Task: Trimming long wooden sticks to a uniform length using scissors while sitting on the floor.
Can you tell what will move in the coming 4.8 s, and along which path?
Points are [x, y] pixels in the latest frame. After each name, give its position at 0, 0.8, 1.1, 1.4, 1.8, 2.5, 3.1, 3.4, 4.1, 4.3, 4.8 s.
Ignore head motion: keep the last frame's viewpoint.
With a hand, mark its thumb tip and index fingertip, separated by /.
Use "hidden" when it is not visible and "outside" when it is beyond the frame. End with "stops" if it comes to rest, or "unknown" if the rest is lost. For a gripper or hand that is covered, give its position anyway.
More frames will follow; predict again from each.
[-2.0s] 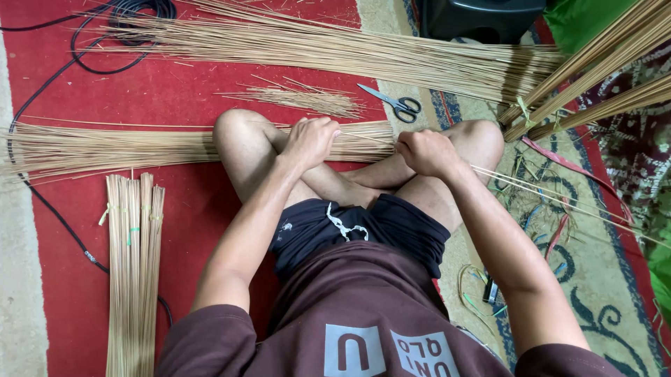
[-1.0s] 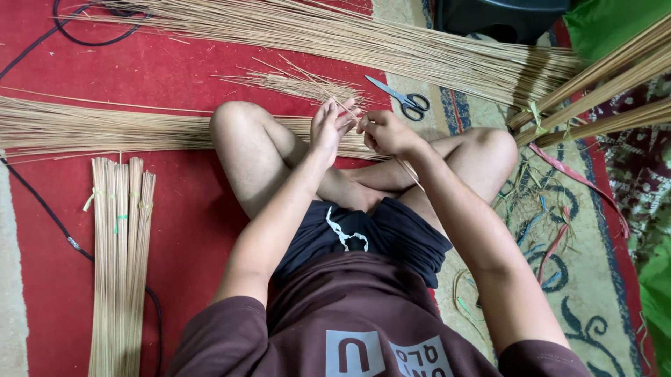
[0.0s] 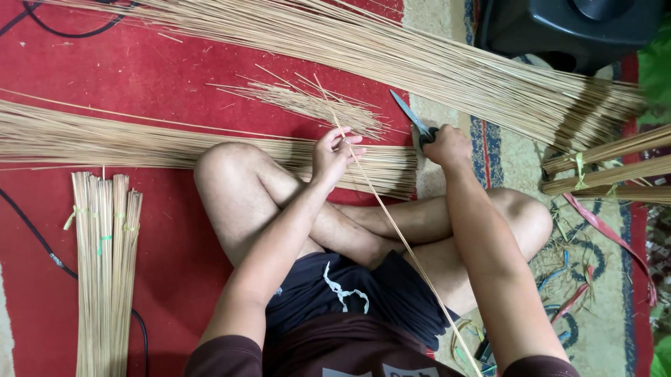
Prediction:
black-handled scissors: [420, 126] [409, 117] [395, 124] [389, 124] [391, 128] [382, 129] [391, 131] [384, 131] [387, 136] [393, 127] [434, 129]
pair of long thin wooden sticks: [394, 224] [399, 219] [401, 223] [399, 221] [402, 223] [397, 223] [398, 230] [395, 231] [403, 252] [407, 250] [409, 252]
left hand: [345, 140]/[346, 126] [359, 143]/[360, 128] [366, 147]/[366, 132] [363, 147]/[366, 134] [371, 150]/[371, 138] [364, 154]/[368, 143] [367, 157]/[368, 147] [366, 157]/[371, 148] [370, 159]/[377, 151] [366, 158]/[369, 149] [360, 155]/[362, 146]
right hand: [429, 149]/[443, 142] [403, 138]/[430, 137] [388, 143]/[421, 135] [385, 141]/[416, 134] [389, 140]/[419, 133] [384, 142]/[413, 135] [393, 147]/[420, 138] [382, 153]/[415, 140] [390, 152]/[416, 142] [395, 143]/[419, 137] [441, 149]/[449, 140]

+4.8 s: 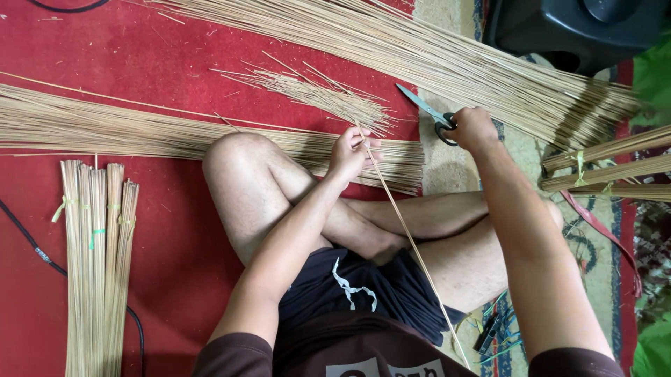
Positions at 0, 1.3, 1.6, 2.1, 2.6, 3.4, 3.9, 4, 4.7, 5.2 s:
pair of long thin wooden sticks: [411, 241] [419, 225] [405, 204] [378, 160] [362, 133] [320, 86] [259, 58] [255, 55] [197, 87] [205, 117]
left hand: [365, 141]/[367, 132] [381, 132]/[390, 127] [347, 111]/[359, 104] [348, 110]/[359, 102] [350, 107]/[362, 99] [346, 107]/[352, 94] [342, 109]/[349, 94] [348, 109]/[354, 95] [365, 144]/[368, 124] [354, 152]/[355, 154]
right hand: [443, 137]/[451, 128] [391, 158]/[383, 168] [388, 167]/[380, 180] [386, 165]/[377, 177] [388, 165]/[379, 180] [386, 162]/[376, 174] [400, 158]/[391, 163] [410, 158]/[404, 161] [429, 163]/[422, 168] [418, 161]/[415, 158]

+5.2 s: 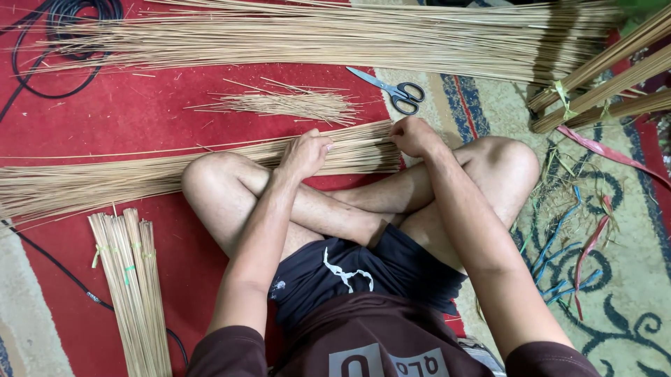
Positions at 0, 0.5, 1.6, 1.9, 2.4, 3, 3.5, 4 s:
left hand: [325, 148]/[328, 150] [324, 150]/[326, 155] [333, 174]/[321, 133] [326, 178]/[321, 131] [320, 180]/[323, 131] [321, 179]/[323, 133] [343, 158]/[326, 128] [327, 147]/[318, 132]
right hand: [393, 141]/[391, 139] [399, 142]/[397, 140] [405, 137]/[404, 119] [407, 134]/[402, 120] [409, 134]/[404, 129] [408, 132]/[405, 128] [396, 123]/[394, 121] [336, 133]/[338, 132]

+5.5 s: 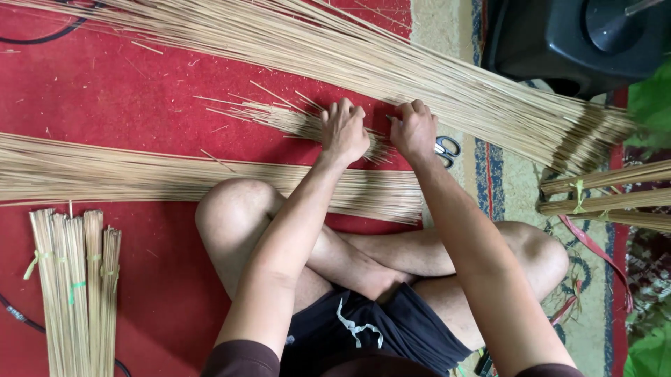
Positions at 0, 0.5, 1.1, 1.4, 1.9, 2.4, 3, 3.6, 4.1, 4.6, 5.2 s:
long thin wooden stick: hidden hidden [320, 95] [323, 117] [268, 173] [221, 136] [190, 133] [194, 132] [191, 143] [188, 136] [183, 143]
left hand: [358, 129]/[358, 118] [364, 118]/[362, 90] [385, 116]/[394, 99] [367, 142]/[369, 140] [373, 188]/[372, 185] [390, 180]/[389, 175] [348, 159]/[345, 158] [345, 162]/[341, 164] [339, 153]/[338, 153] stops
right hand: [394, 123]/[398, 114] [389, 98]/[394, 93] [398, 115]/[402, 115] [428, 164]/[424, 163] [415, 204]/[414, 200] [405, 193]/[406, 191] [424, 185]/[420, 181] [418, 182]/[418, 178] [422, 169]/[420, 165] [413, 167]/[414, 163] [431, 174]/[427, 170]

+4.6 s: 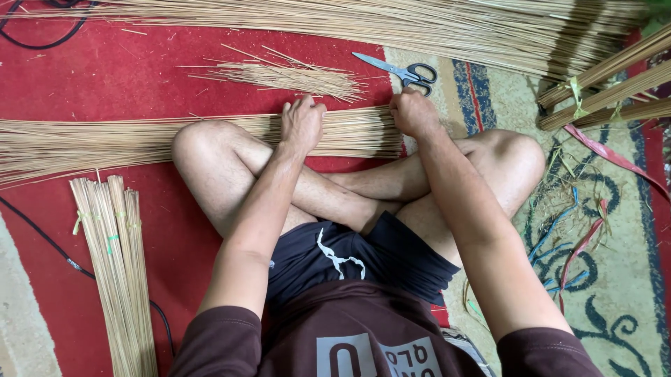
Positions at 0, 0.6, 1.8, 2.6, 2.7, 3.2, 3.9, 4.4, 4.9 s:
long thin wooden stick: [194, 119] [186, 119] [261, 167] [266, 167] [267, 166] [261, 159] [286, 163] [309, 159] [379, 168]
left hand: [321, 115]/[320, 116] [320, 113]/[319, 113] [363, 122]/[368, 129] [363, 119]/[370, 124] [361, 118]/[368, 123] [355, 119]/[360, 129] [370, 163]/[374, 154] [360, 165]/[358, 161] [367, 172]/[365, 170]
right hand: [393, 113]/[394, 110] [399, 104]/[396, 104] [438, 87]/[450, 76] [445, 76]/[450, 73] [445, 76]/[449, 73] [445, 78]/[449, 74] [424, 158]/[424, 160] [429, 173]/[436, 169] [425, 185]/[429, 178]

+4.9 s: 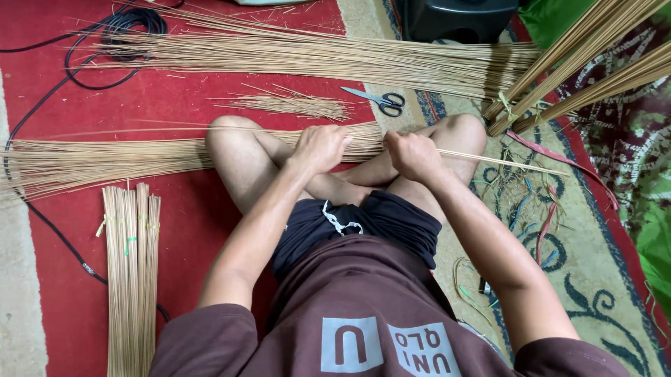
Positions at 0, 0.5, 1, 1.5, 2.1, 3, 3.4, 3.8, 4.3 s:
black-handled scissors: [379, 99] [379, 99] [379, 99] [379, 99] [379, 99] [379, 99] [374, 91] [383, 102] [353, 72]
long thin wooden stick: [351, 137] [388, 145] [378, 147] [431, 171] [459, 177] [353, 133] [359, 132] [369, 141] [374, 145]
left hand: [342, 141]/[340, 141] [349, 138]/[346, 140] [355, 142]/[355, 143] [358, 144]/[358, 144] [336, 135]/[336, 130] [311, 98]/[320, 94] [307, 100]/[315, 95] [316, 103]/[320, 99] [328, 102]/[332, 98]
right hand: [389, 147]/[392, 145] [385, 146]/[385, 145] [382, 151]/[384, 151] [385, 152]/[388, 154] [370, 142]/[373, 148] [351, 120]/[347, 131] [381, 94]/[388, 91] [388, 110]/[395, 105] [350, 80]/[373, 73]

